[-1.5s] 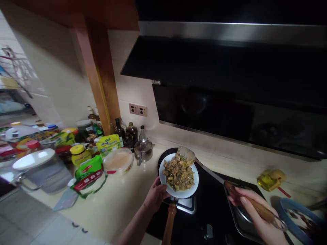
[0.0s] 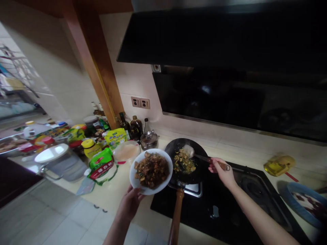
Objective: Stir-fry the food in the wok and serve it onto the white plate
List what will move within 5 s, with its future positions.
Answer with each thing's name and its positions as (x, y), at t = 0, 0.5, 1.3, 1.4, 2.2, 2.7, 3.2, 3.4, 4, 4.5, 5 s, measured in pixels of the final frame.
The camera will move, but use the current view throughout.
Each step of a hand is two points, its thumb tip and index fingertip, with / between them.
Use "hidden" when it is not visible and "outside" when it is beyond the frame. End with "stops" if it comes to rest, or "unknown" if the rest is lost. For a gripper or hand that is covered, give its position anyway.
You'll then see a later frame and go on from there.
white plate of stir-fry: (151, 171) (143, 175) (167, 163) (172, 161) (182, 156) (180, 156) (167, 160) (154, 165) (140, 177) (143, 177) (153, 170)
metal spatula with wooden handle: (206, 159) (212, 163) (225, 164) (232, 160) (224, 143) (233, 158) (231, 159) (209, 158) (195, 162) (201, 169) (200, 162)
left hand: (142, 189)/(140, 180) (133, 194)/(131, 182) (159, 175)/(156, 168) (165, 172)/(162, 165) (176, 165)/(173, 159) (174, 165)/(171, 159) (160, 172)/(157, 165) (145, 181)/(143, 170) (132, 195)/(129, 184) (134, 194)/(132, 181) (145, 185)/(142, 174)
right hand: (213, 160)/(212, 159) (219, 154)/(219, 155) (241, 165)/(238, 163) (249, 160)/(245, 158) (237, 139)/(233, 140) (248, 167)/(244, 161) (239, 157)/(239, 156) (217, 153)/(217, 154) (205, 165)/(201, 161) (214, 166)/(212, 165) (213, 165)/(212, 163)

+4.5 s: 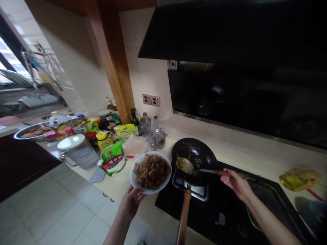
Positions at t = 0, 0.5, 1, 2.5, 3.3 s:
white plate of stir-fry: (151, 172) (160, 167) (183, 163) (156, 185) outside
metal spatula with wooden handle: (211, 171) (210, 164) (238, 157) (209, 182) (213, 190)
left hand: (142, 188)/(139, 175) (152, 180)/(149, 170) (174, 173)/(171, 165) (149, 213)/(141, 192) outside
right hand: (225, 170)/(222, 169) (223, 170)/(222, 167) (262, 157)/(254, 154) (218, 203)/(206, 194) outside

